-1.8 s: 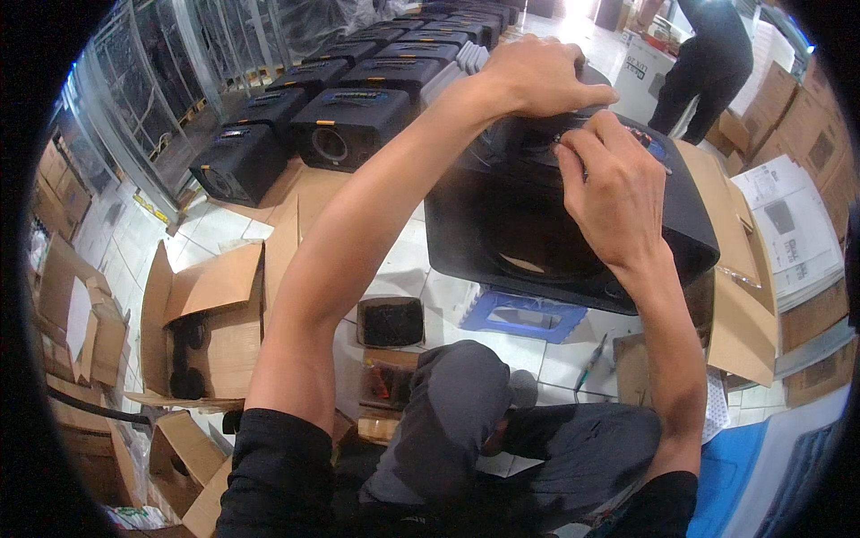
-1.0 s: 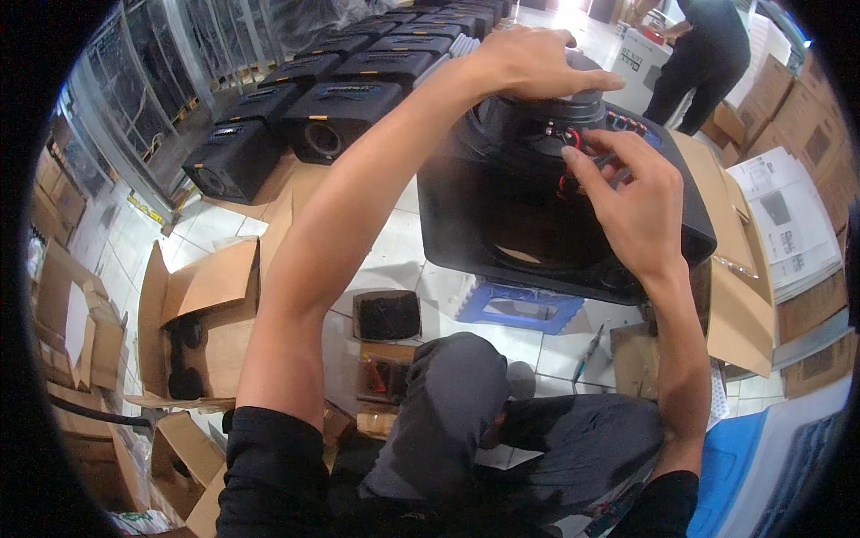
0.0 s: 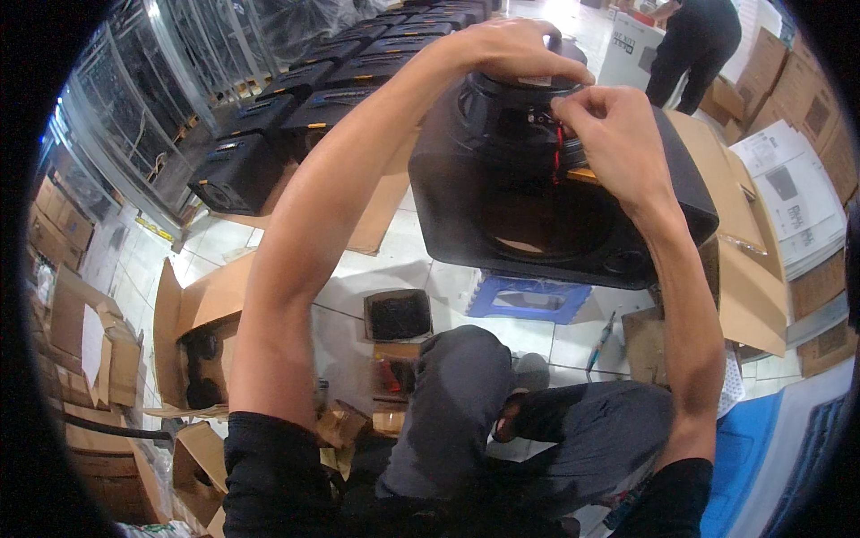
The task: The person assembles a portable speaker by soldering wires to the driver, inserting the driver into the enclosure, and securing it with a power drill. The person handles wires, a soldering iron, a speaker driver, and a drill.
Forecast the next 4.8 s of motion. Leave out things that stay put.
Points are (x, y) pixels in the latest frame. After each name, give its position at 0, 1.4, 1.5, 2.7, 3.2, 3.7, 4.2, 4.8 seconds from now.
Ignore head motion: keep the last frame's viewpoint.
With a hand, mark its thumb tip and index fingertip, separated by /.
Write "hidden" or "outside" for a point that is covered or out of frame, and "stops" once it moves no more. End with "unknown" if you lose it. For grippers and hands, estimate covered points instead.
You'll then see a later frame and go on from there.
round black speaker driver: (521, 100) (498, 260) (498, 274) (528, 284) (530, 289) (538, 257) (536, 232) (539, 224)
left hand: (581, 87)/(549, 42) (518, 245)/(528, 203) (515, 248)/(520, 210) (462, 307)/(453, 284) (446, 319)/(507, 306) (477, 271)/(544, 276) (475, 249)/(534, 249) (485, 240)/(543, 251)
right hand: (558, 102)/(563, 120) (658, 194)/(604, 235) (661, 191)/(607, 231) (591, 153)/(592, 176) (570, 222)/(570, 221) (572, 215)/(571, 208) (579, 203)/(575, 192) (576, 202)/(569, 186)

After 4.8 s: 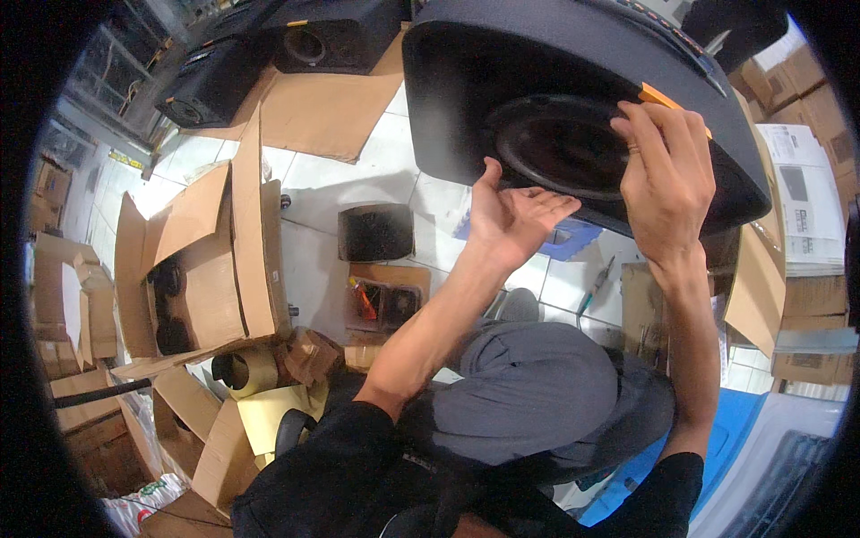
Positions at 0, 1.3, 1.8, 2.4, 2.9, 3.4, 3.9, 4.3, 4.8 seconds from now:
left hand: (490, 156)/(557, 180) (484, 155)/(540, 195) (484, 157)/(548, 197) (485, 166)/(547, 203) (482, 168)/(547, 190) (496, 163)/(545, 192) (530, 198)/(530, 213) (513, 187)/(491, 185) (513, 184)/(478, 171)
right hand: (627, 132)/(628, 110) (636, 189)/(656, 183) (584, 205)/(576, 204) (581, 211)/(577, 215) (571, 208)/(564, 219) (577, 203)/(568, 216) (576, 203)/(572, 212) stops

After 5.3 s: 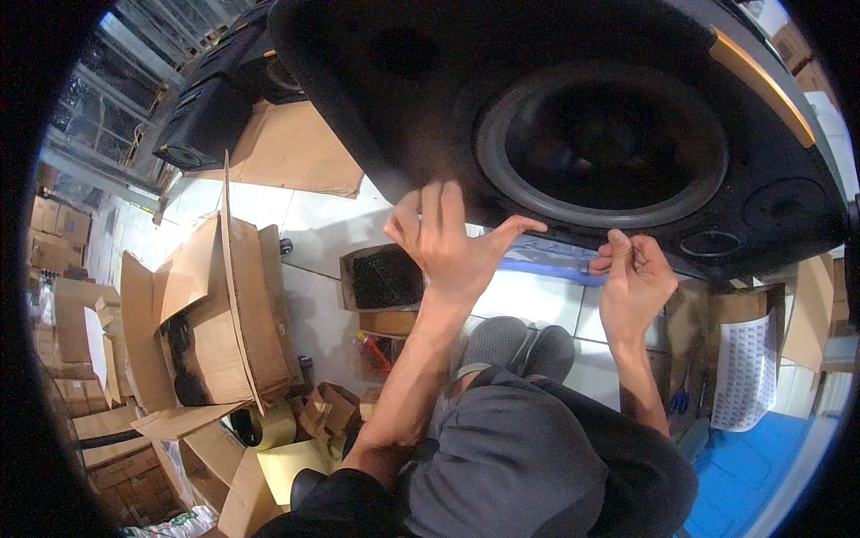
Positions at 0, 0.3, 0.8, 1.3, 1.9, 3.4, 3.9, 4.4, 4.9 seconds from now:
round black speaker driver: (602, 143) (599, 146) (589, 140) (588, 138) (543, 120) (639, 181) (642, 176) (644, 174) (621, 144)
left hand: (533, 223)/(457, 185) (525, 218)/(456, 184) (521, 214)/(453, 186) (526, 215)/(458, 193) (520, 208)/(446, 192) (572, 224)/(499, 187) (574, 225)/(505, 191) (570, 225)/(499, 190) (556, 224)/(473, 198)
right hand: (614, 233)/(607, 245) (610, 230)/(607, 244) (608, 226)/(606, 238) (610, 233)/(609, 240) (610, 230)/(621, 236) (538, 356)/(530, 348) (452, 376)/(453, 368) (442, 360)/(447, 355) (439, 365)/(440, 357)

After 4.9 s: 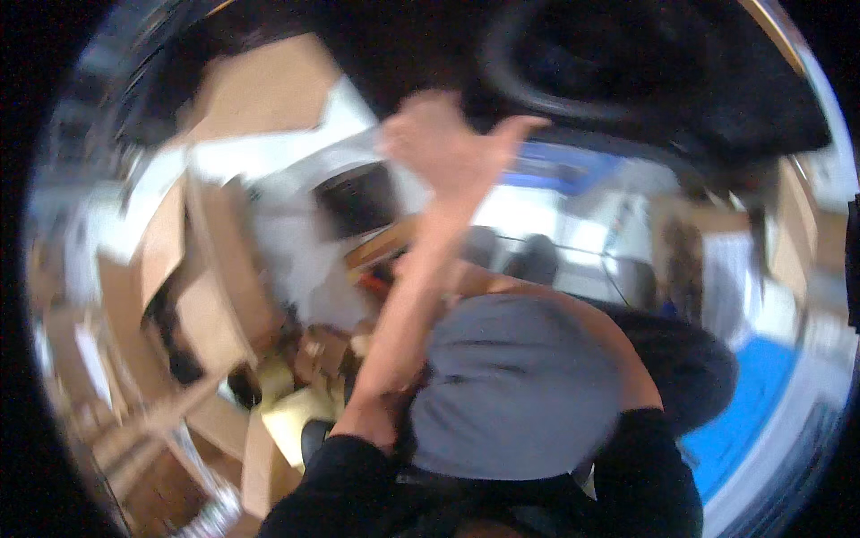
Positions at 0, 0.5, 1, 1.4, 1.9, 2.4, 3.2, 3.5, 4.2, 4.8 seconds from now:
round black speaker driver: (598, 47) (522, 21) (466, 4) (471, 9) (469, 5) (484, 6) (559, 31) (585, 35) hidden hidden
teal cordless drill: (656, 414) (656, 414) (656, 414) (656, 414) (656, 414) (660, 395) (688, 481) (731, 511) (563, 338) (552, 315)
small black screw: hidden hidden (684, 364) (683, 362) (682, 361) hidden hidden hidden (559, 154) (556, 130)
left hand: (535, 125)/(447, 102) (493, 104)/(412, 92) (466, 91)/(379, 77) (467, 91)/(381, 77) (466, 91)/(381, 77) (477, 97)/(392, 86) (517, 109)/(435, 86) (529, 111)/(443, 89) (522, 105)/(444, 91) (505, 103)/(434, 84)
right hand: (425, 286)/(425, 279) (665, 243)/(663, 237) (695, 362)/(690, 364) (686, 358)/(680, 362) (685, 356)/(679, 361) (606, 419)/(617, 410) (688, 450)/(703, 441) outside (577, 335)/(588, 310) (570, 312)/(583, 283)

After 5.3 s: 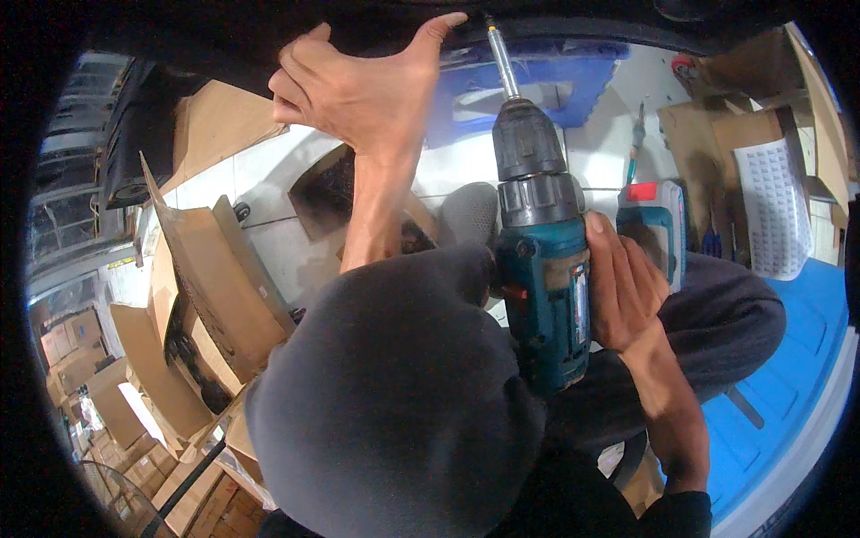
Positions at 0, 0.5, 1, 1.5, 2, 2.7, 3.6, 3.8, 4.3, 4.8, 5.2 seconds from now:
teal cordless drill: (543, 262) (539, 254) (534, 242) (532, 236) (528, 224) (536, 236) hidden hidden (660, 283) (663, 290) (672, 301)
left hand: (434, 26)/(330, 36) (440, 21)/(329, 36) (453, 29)/(338, 38) (452, 30)/(335, 37) (451, 26)/(340, 36) (456, 36)/(344, 43) (360, 231)/(349, 215) (402, 270)/(400, 259) (425, 243)/(421, 236) (427, 249)/(423, 243) (422, 250)/(417, 244)
right hand: (581, 251)/(590, 206) (579, 246)/(582, 203) (583, 246)/(587, 208) (583, 244)/(585, 206) (582, 233)/(580, 190) (595, 237)/(583, 191) (668, 295)/(683, 265) (666, 293)/(682, 260) (636, 286)/(662, 245) (628, 278)/(668, 236) (629, 282)/(672, 240)

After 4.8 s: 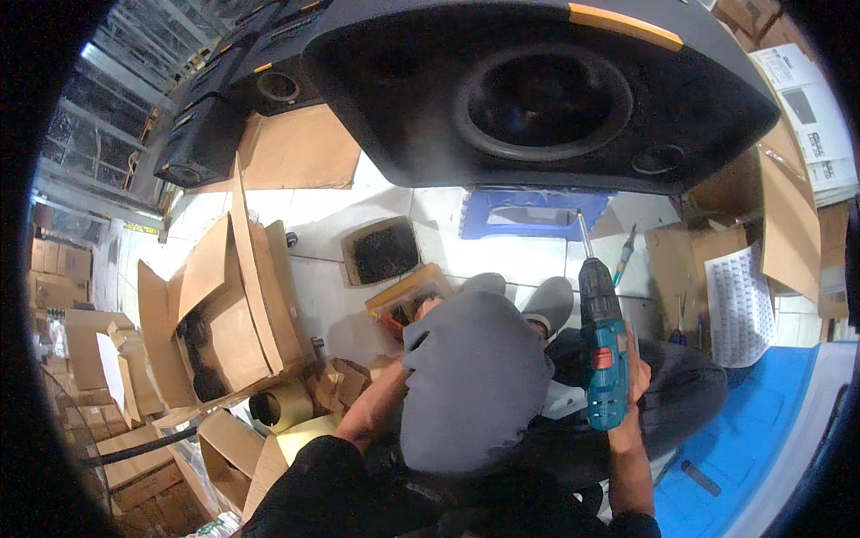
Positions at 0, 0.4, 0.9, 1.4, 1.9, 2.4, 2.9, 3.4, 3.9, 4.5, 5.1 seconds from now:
teal cordless drill: (603, 344) (600, 343) (600, 343) (600, 341) (603, 340) (602, 341) (604, 354) (573, 374) (572, 369) (593, 376) (609, 319)
handful of black screws: hidden hidden hidden hidden hidden hidden hidden (502, 234) (511, 239) (548, 153) (560, 71)
left hand: (439, 318)/(435, 313) (434, 318)/(431, 313) (428, 307)/(428, 305) (425, 302)/(433, 301) (423, 307)/(434, 306) (426, 311)/(440, 305) (456, 282)/(462, 280) (503, 207)/(515, 219) (514, 215)/(526, 234) (540, 126)/(566, 142) (551, 41)/(583, 52)
right hand: (592, 352)/(625, 323) (591, 353)/(624, 324) (589, 356)/(624, 324) (589, 357)/(620, 326) (590, 358)/(623, 325) (590, 357)/(621, 326) (589, 364)/(618, 329) (568, 377)/(586, 340) (562, 378)/(586, 341) (591, 371)/(618, 330) (586, 352)/(633, 294)

